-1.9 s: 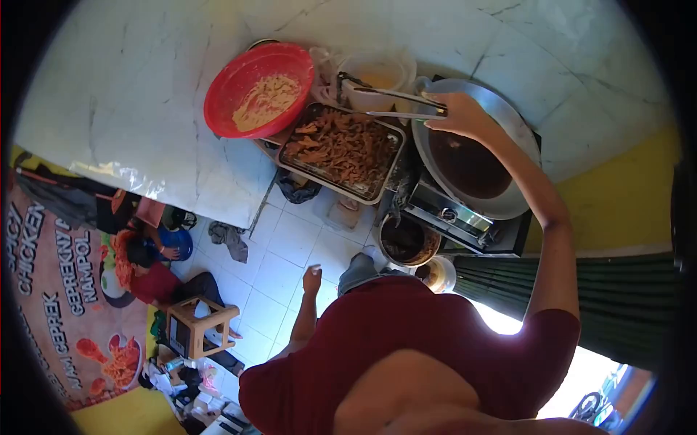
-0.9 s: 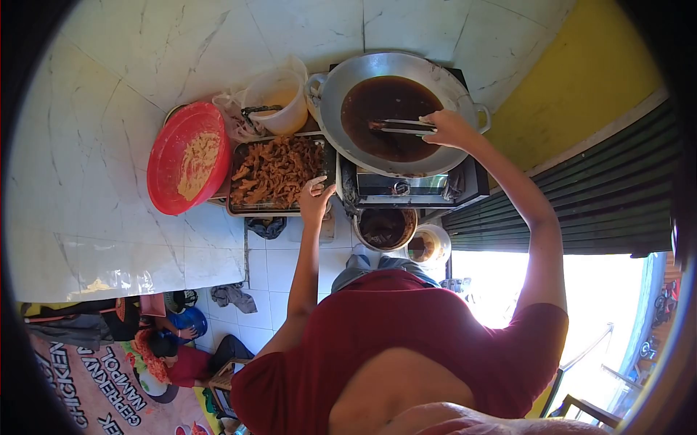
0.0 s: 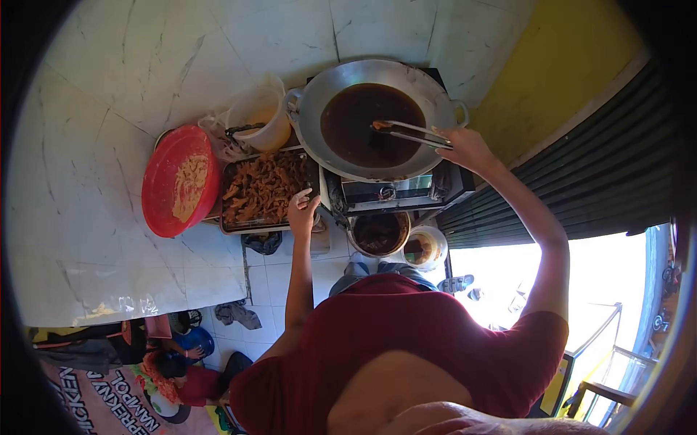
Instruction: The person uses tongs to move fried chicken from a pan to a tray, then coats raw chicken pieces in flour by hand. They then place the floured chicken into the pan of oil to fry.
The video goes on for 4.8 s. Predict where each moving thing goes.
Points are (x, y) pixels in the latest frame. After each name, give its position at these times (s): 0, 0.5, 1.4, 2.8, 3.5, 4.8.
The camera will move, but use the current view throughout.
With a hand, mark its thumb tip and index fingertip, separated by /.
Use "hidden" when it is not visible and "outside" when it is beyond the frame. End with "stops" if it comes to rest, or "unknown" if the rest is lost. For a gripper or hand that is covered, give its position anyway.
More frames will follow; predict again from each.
metal tongs: (416, 134) (417, 127) (410, 128) (248, 175) (278, 192) (284, 180)
small fried chicken piece: (379, 126) (379, 115) (368, 121) (215, 212) hidden hidden
left hand: (319, 197)/(309, 191) (318, 197)/(309, 191) (317, 198)/(309, 192) (302, 345)/(299, 342) (195, 219)/(186, 213) (157, 211)/(156, 206)
right hand: (442, 150)/(439, 130) (442, 148)/(440, 128) (439, 145)/(432, 124) (258, 183)/(254, 155) (275, 227)/(297, 218) (178, 174)/(175, 168)

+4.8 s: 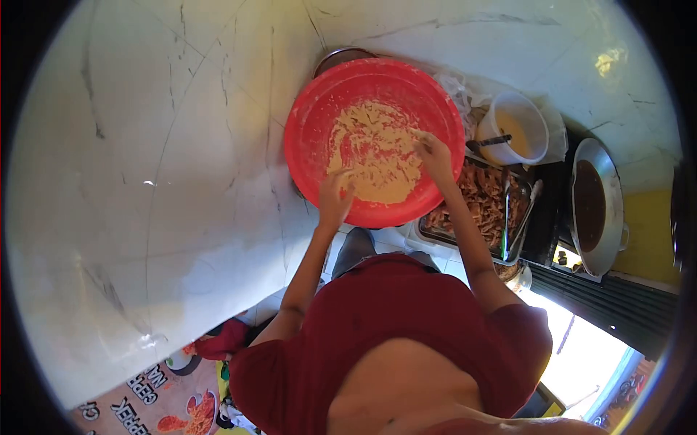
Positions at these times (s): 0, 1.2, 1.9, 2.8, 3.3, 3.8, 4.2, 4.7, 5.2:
floured chicken piece: hidden hidden (386, 125) (393, 140) (389, 137) (401, 132) (406, 133) (404, 136) (402, 140)
floured chicken piece: hidden (330, 135) (325, 127) (369, 132) (369, 130) (365, 161) (367, 157) (370, 151) (372, 145)
left hand: (354, 182)/(352, 172) (336, 139)/(340, 142) (328, 135)/(328, 132) (365, 144)/(370, 142) (365, 142)/(370, 139) (363, 170)/(361, 163) (373, 186)/(369, 181) (389, 202)/(386, 195) (370, 154)/(374, 150)
right hand: (418, 144)/(414, 132) (336, 139)/(338, 134) (382, 127)/(388, 132) (397, 153)/(395, 154) (401, 152)/(395, 149) (405, 154)/(406, 142) (410, 153)/(411, 142) (408, 156)/(409, 143) (405, 161)/(408, 146)

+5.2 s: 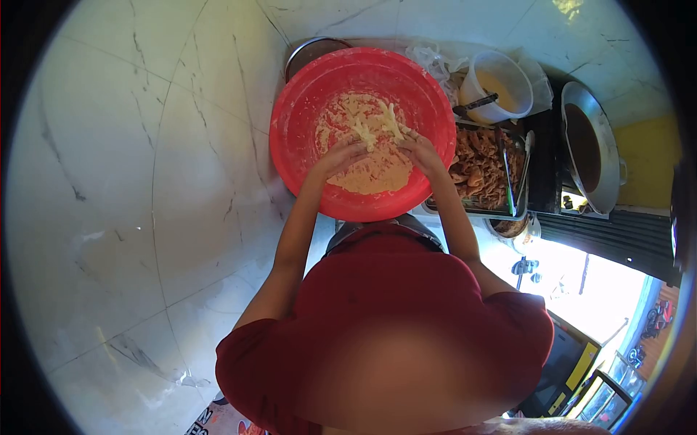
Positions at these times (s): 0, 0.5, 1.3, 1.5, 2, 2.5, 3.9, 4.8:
floured chicken piece: (391, 122) (383, 129) (389, 128) (417, 102) (381, 123) (359, 142) (602, 174) (628, 203)
floured chicken piece: (363, 134) (353, 126) (358, 132) (346, 138) (351, 141) (345, 140) (402, 153) (540, 188)
left hand: (363, 143)/(365, 138) (360, 134)/(363, 130) (362, 144)/(361, 141) (353, 146)/(351, 141) (358, 147)/(358, 142) (356, 145)/(354, 140) (397, 156)/(398, 153) (536, 189)/(533, 184)
right hand: (399, 142)/(397, 127) (395, 153)/(394, 136) (397, 146)/(393, 140) (408, 129)/(408, 122) (385, 141)/(387, 137) (378, 148)/(378, 144) (571, 171)/(571, 159) (601, 186)/(600, 183)

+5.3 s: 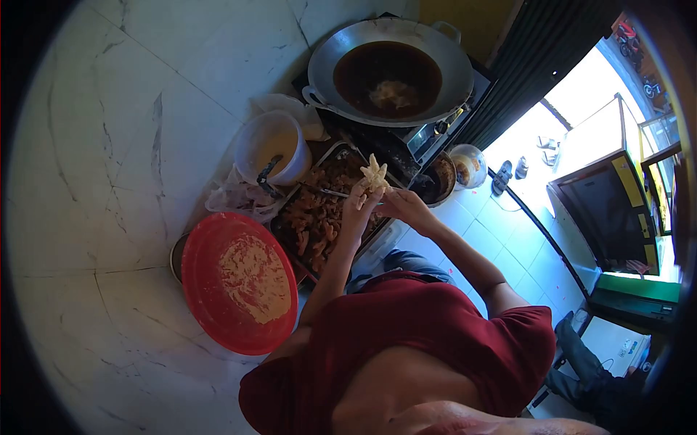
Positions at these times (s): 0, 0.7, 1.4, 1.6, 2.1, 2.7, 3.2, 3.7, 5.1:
floured chicken piece: (375, 175) (406, 100) hidden hidden hidden hidden hidden hidden hidden
floured chicken piece: hidden hidden hidden hidden hidden (229, 275) (226, 287) (218, 308) (319, 229)
left hand: (380, 191)/(378, 178) (382, 194)/(377, 181) (323, 233)/(322, 223) (284, 269)/(284, 259) (240, 337)/(236, 334) (242, 330)/(239, 329) (230, 326)/(228, 321) (197, 300)/(195, 293) (261, 283)/(264, 274)
right hand: (387, 192)/(374, 193) (428, 100)/(423, 93) (375, 137)/(371, 130) (315, 247)/(312, 238) (238, 276)/(242, 270) (231, 277)/(229, 269) (227, 284)/(232, 283) (223, 307)/(225, 307) (332, 232)/(330, 224)

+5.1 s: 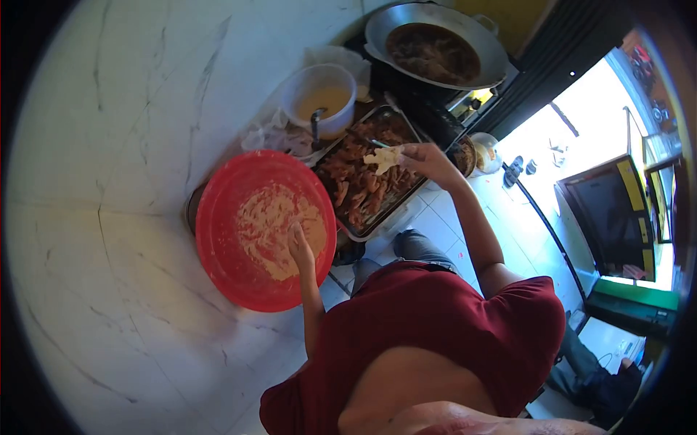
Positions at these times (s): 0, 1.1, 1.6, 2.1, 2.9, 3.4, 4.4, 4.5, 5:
metal tongs: (394, 135) (394, 135) (394, 135) (402, 139) (407, 141) (479, 159) (545, 55) (523, 42) (472, 44)
floured chicken piece: (383, 159) (460, 74) hidden hidden hidden hidden hidden hidden hidden
left hand: (298, 227)/(298, 220) (454, 147)/(449, 126) (374, 193)/(368, 182) (348, 191)/(318, 182) (342, 186)/(316, 182) (438, 189)/(435, 179) (475, 198)/(468, 195) (474, 177)/(467, 174) (468, 159)/(458, 156)
right hand: (399, 161)/(393, 157) (474, 72)/(471, 68) (424, 163)/(421, 156) (411, 165)/(420, 154) (419, 166)/(424, 146) (493, 193)/(496, 173) (572, 81)/(563, 55) (552, 60)/(540, 34) (494, 49)/(485, 36)

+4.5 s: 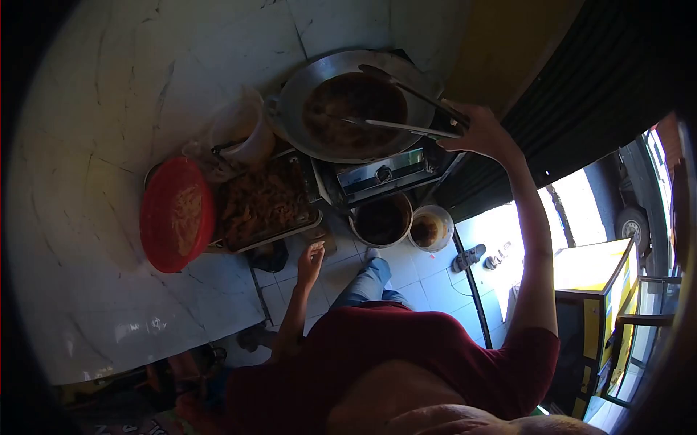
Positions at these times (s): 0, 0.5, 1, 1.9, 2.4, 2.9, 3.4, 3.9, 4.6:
metal tongs: (412, 111) (377, 107) (372, 103) (398, 98) (373, 93) (366, 105) (392, 101) (390, 102) (375, 113)
left hand: (323, 248)/(322, 242) (317, 229)/(315, 223) (315, 214)/(312, 209) (312, 205)/(305, 203) (313, 200)/(306, 198) stops
right hand: (446, 142)/(446, 100) (393, 117)/(399, 99) (396, 107)/(395, 90) (425, 103)/(427, 83) (391, 101)/(402, 88) (390, 108)/(386, 95) (423, 109)/(422, 89) (410, 108)/(412, 90) (401, 119)/(398, 105)

